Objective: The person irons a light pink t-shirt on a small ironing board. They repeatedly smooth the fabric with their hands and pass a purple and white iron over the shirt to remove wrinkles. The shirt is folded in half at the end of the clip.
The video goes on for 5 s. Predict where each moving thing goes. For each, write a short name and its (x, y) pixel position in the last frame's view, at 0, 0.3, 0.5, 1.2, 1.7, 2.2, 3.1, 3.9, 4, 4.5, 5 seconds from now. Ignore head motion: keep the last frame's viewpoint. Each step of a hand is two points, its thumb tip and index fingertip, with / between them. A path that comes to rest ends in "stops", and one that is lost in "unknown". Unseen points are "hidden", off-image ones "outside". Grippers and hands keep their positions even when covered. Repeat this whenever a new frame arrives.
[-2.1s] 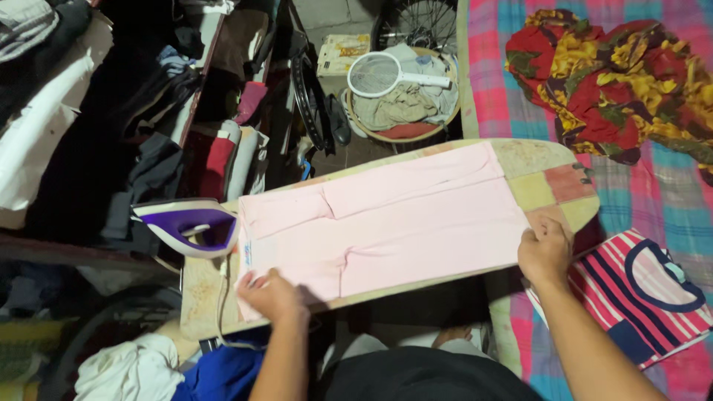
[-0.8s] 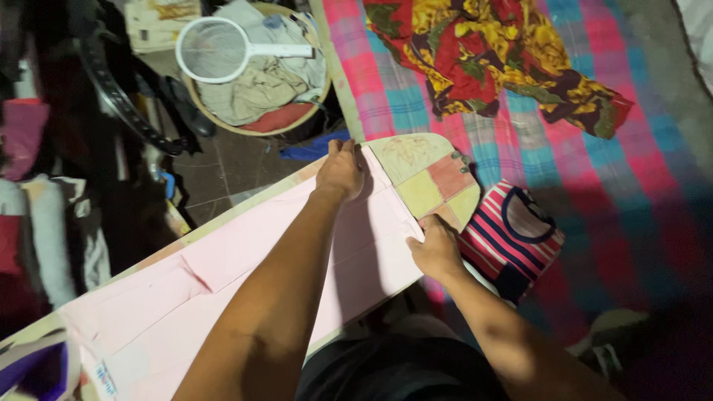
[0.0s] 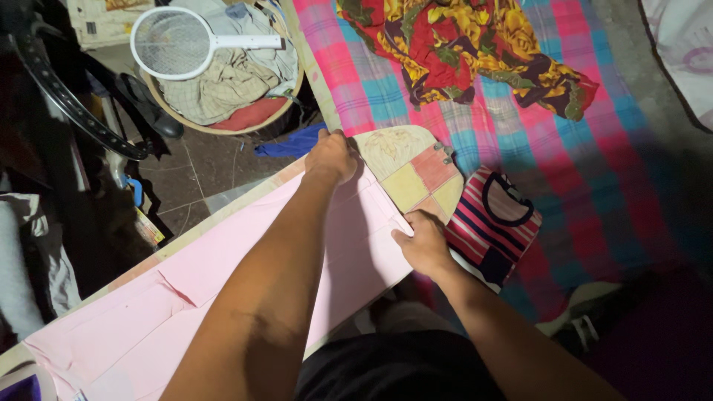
light pink t-shirt: (206, 284) (216, 285) (220, 289) (231, 287) (332, 259) (329, 265) (298, 316) (195, 343) (194, 340) (206, 327) (163, 366)
left hand: (352, 153)/(342, 141) (349, 147)/(345, 142) (348, 143)/(347, 143) (350, 148)/(344, 148) (367, 114)/(351, 118) (334, 113)/(332, 118) (271, 158)/(270, 166) (144, 246)/(142, 246) (139, 253)/(138, 255) (136, 264)/(129, 264) (150, 353)/(145, 340)
right hand: (395, 232)/(402, 222) (396, 231)/(403, 227) (397, 235)/(402, 227) (400, 233)/(403, 226) (416, 210)/(421, 203) (397, 224)/(406, 206) (339, 301)/(344, 277) (197, 400)/(190, 367) outside/(184, 374) outside/(194, 372) (283, 352)/(263, 331)

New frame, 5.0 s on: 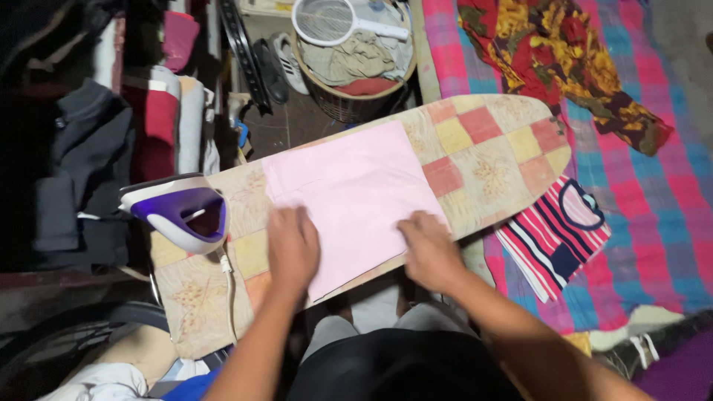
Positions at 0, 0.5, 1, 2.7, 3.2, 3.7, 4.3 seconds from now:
purple and white iron: (180, 214) (180, 214) (180, 214) (180, 214) (180, 214) (180, 214) (178, 179)
left hand: (305, 219)/(301, 209) (303, 291)/(310, 260) (299, 284)/(302, 258) (273, 166)/(270, 131) unknown
right hand: (410, 249)/(397, 229) (436, 245)/(422, 231) (434, 260)/(427, 241) (403, 222)/(400, 192) (327, 208)/(320, 190) (294, 217)/(287, 200) (210, 246)/(212, 214)

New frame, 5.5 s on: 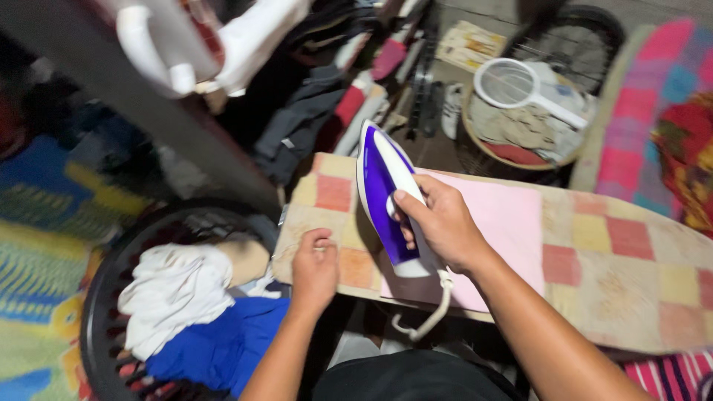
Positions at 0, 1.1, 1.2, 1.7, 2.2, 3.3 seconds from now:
purple and white iron: (390, 198) (475, 280) (477, 281) (428, 298) (420, 333) (457, 309)
left hand: (331, 247)/(331, 236) (384, 287)/(388, 258) (384, 286)/(388, 259) (384, 276)/(388, 247) stops
right hand: (397, 195)/(391, 196) (454, 260)/(461, 237) (453, 259)/(460, 233) (417, 276)/(428, 256) (425, 310)/(435, 289) (459, 280)/(465, 265)

